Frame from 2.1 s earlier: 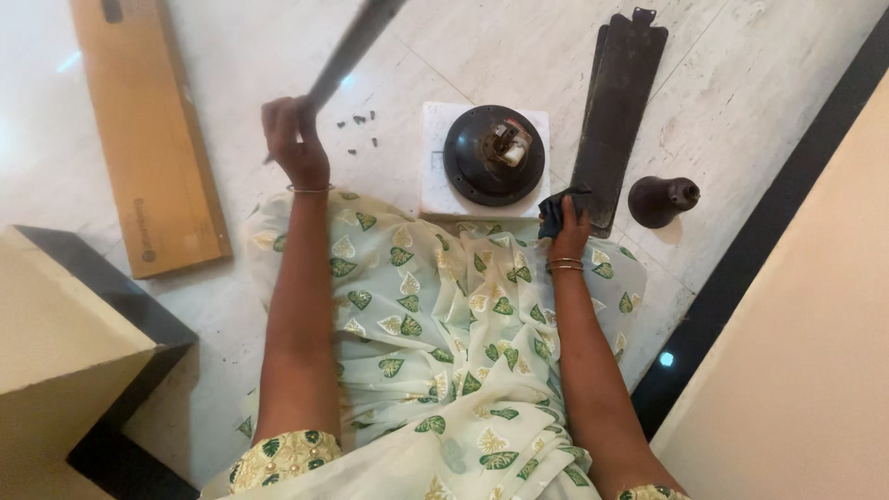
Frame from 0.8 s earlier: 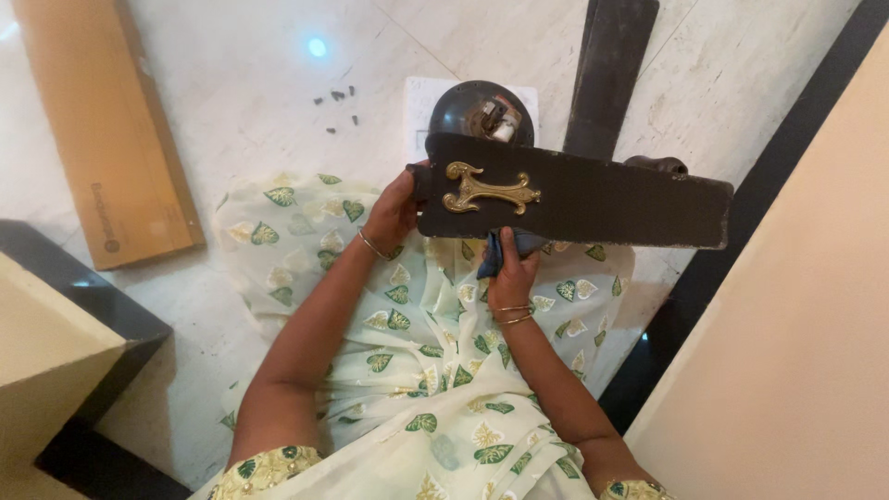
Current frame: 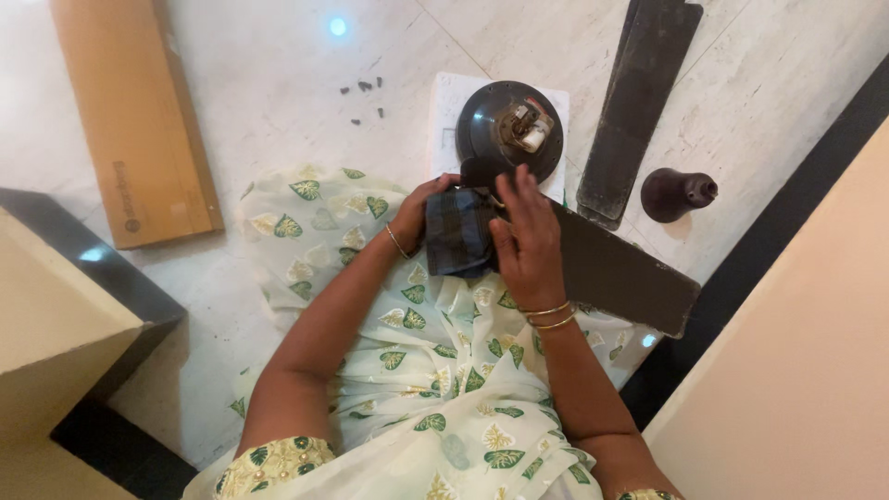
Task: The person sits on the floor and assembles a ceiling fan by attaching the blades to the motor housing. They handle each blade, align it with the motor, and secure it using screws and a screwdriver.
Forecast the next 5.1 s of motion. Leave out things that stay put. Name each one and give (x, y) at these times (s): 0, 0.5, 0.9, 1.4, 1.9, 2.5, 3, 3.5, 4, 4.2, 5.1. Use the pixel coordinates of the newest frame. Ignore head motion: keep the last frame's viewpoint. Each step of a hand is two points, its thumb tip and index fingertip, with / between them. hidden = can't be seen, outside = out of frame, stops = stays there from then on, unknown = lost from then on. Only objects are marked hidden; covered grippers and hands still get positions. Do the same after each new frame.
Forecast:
dark brown fan blade with gold ornament: (572, 258) (565, 247) (561, 250) (558, 250) (562, 249) (569, 252) (569, 252) (571, 255) (572, 254) (570, 253) (547, 243)
dark blue checked cloth: (460, 233) (452, 202) (453, 200) (473, 212) (494, 216) (536, 231) (588, 252) (637, 270) (672, 304) (674, 306) (718, 326)
left hand: (443, 175)/(466, 183) (416, 159)/(464, 170) (411, 157)/(463, 176) (420, 159)/(464, 181) (435, 168)/(462, 183) (439, 171)/(460, 186) (439, 173)/(458, 188) (441, 176)/(461, 187) (440, 173)/(459, 185) (438, 172)/(461, 181) (409, 184)/(405, 126)
right hand: (491, 220)/(503, 177) (426, 212)/(435, 170) (436, 214)/(445, 172) (448, 228)/(479, 179) (463, 211)/(496, 164) (509, 230)/(535, 188) (560, 246)/(607, 213) (618, 253)/(667, 235) (702, 272)/(713, 276) (715, 274)/(700, 285) (778, 318)/(738, 316)

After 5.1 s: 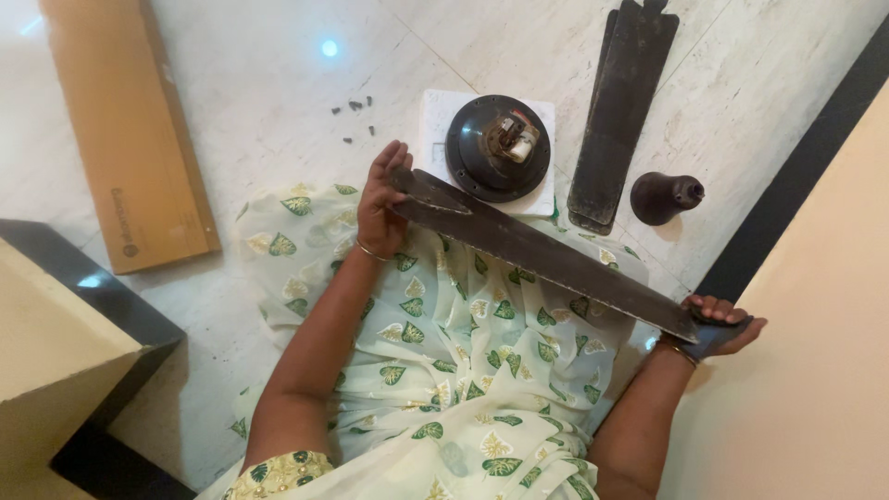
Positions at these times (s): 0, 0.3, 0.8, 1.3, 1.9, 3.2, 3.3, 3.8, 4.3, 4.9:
dark blue checked cloth: (715, 332) (697, 334) (679, 319) (526, 263) (433, 250) (439, 246) (443, 247) (468, 248) (478, 247) (467, 255)
left hand: (400, 200)/(396, 144) (385, 174)/(397, 148) (397, 175)/(420, 156) (416, 178)/(451, 166) (397, 164)/(451, 161) (383, 170)/(439, 156) (386, 168)/(442, 155) (389, 170)/(443, 156) (389, 171)/(443, 157) (406, 170)/(448, 159)
right hand: (775, 323)/(734, 322) (755, 307)/(717, 314) (734, 285)/(695, 282) (548, 217)/(509, 219) (418, 206)/(422, 167) (417, 201)/(433, 156) (425, 199)/(442, 156) (466, 206)/(481, 170) (486, 216)/(500, 181) (473, 244)/(496, 204)

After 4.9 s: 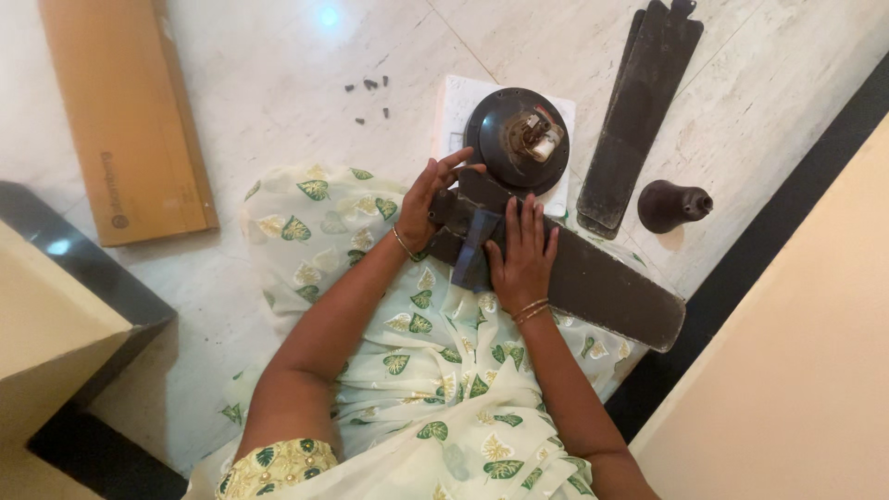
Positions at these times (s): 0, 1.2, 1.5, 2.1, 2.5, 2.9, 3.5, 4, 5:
dark blue checked cloth: (481, 249) (549, 262) (547, 261) (580, 265) (559, 258) (541, 249) (627, 284) (661, 297) (641, 291)
right hand: (489, 238)/(514, 199) (579, 262)/(599, 234) (539, 263)/(568, 230) (569, 272)/(616, 234) (537, 252)/(562, 219) (518, 247)/(544, 211) (616, 270)/(638, 249) (665, 281)/(684, 275) (641, 278)/(660, 265)

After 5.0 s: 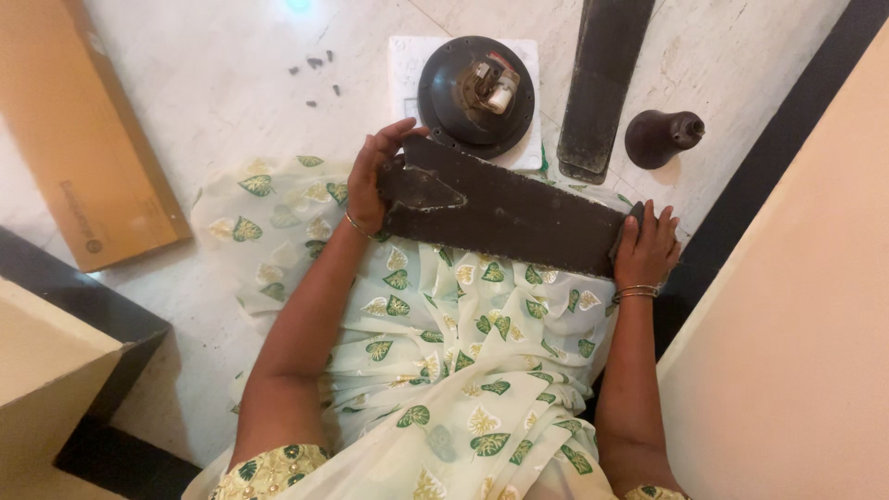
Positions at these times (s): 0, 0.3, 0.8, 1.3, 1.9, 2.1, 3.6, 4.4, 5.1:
dark blue checked cloth: (631, 233) (616, 227) (573, 211) (508, 201) (450, 190) (422, 186) (425, 196) (494, 210) (605, 226)
left hand: (365, 134)/(412, 121) (354, 132)/(408, 119) (363, 132)/(411, 120) (377, 141)/(410, 125) (375, 141)/(409, 124) (366, 138)/(408, 124) (335, 136)/(396, 110) stops
right hand: (629, 220)/(648, 203) (609, 213)/(627, 194) (560, 200)/(576, 172) (491, 193)/(505, 156) (425, 193)/(439, 148) (394, 206)/(411, 153) (420, 177)/(422, 133) (496, 205)/(503, 167) (609, 226)/(622, 196)

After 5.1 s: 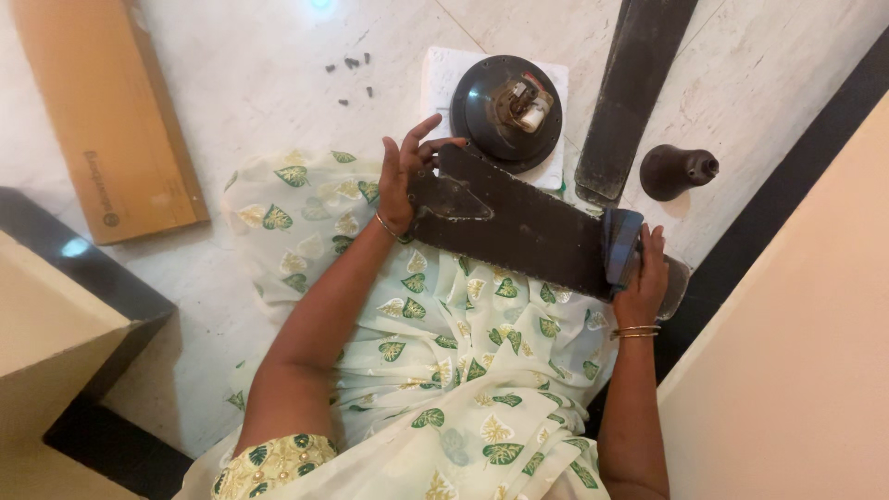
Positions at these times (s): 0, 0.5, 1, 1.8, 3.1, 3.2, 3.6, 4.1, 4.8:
dark brown fan blade with gold ornament: (550, 237) (551, 239) (555, 238) (567, 205) (670, 69) (663, 75) (637, 95) stops
dark blue checked cloth: (624, 249) (610, 239) (669, 265) (662, 281) (645, 196) (633, 196) (622, 199) (566, 172) (558, 159)
left hand: (381, 136)/(438, 117) (382, 139)/(437, 120) (392, 137)/(440, 121) (395, 132)/(442, 121) (414, 131)/(450, 125) (413, 131)/(449, 125) (416, 136)/(447, 131) (446, 156)/(445, 144) (454, 162)/(411, 135)
right hand: (628, 249)/(643, 222) (587, 238)/(600, 212) (659, 263)/(676, 250) (674, 274)/(657, 266) (648, 182)/(666, 177) (636, 181)/(659, 174) (637, 197)/(679, 183) (575, 177)/(587, 150) (558, 145)/(562, 146)

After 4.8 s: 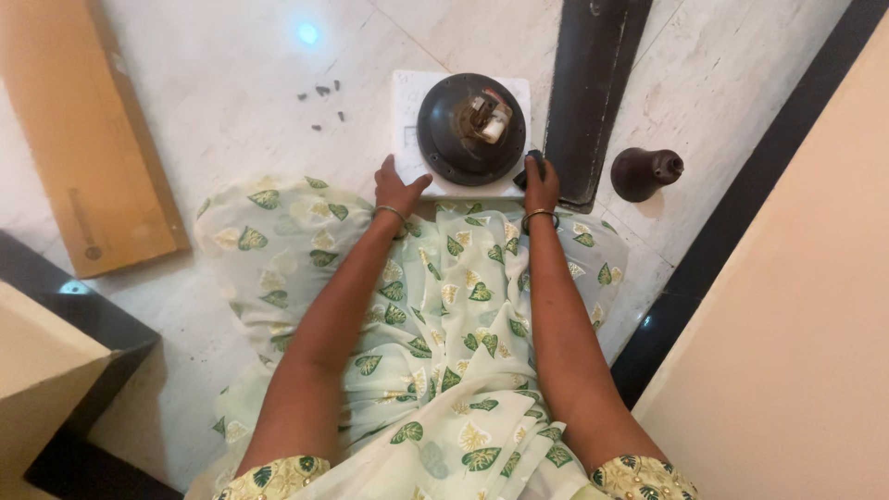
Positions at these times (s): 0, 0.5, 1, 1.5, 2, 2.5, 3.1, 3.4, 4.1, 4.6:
dark blue checked cloth: (531, 169) (534, 156) (516, 208) (628, 240) (531, 262) (611, 240) (509, 231) (666, 258) (631, 259) (639, 267)
right hand: (529, 156)/(534, 157) (531, 156)/(540, 143) (508, 203)/(519, 185) (631, 235)/(638, 218) (539, 257)/(546, 233) (601, 261)/(603, 247) (513, 210)/(520, 210) (684, 232)/(692, 240) (635, 239)/(648, 247) (639, 271)/(644, 257)

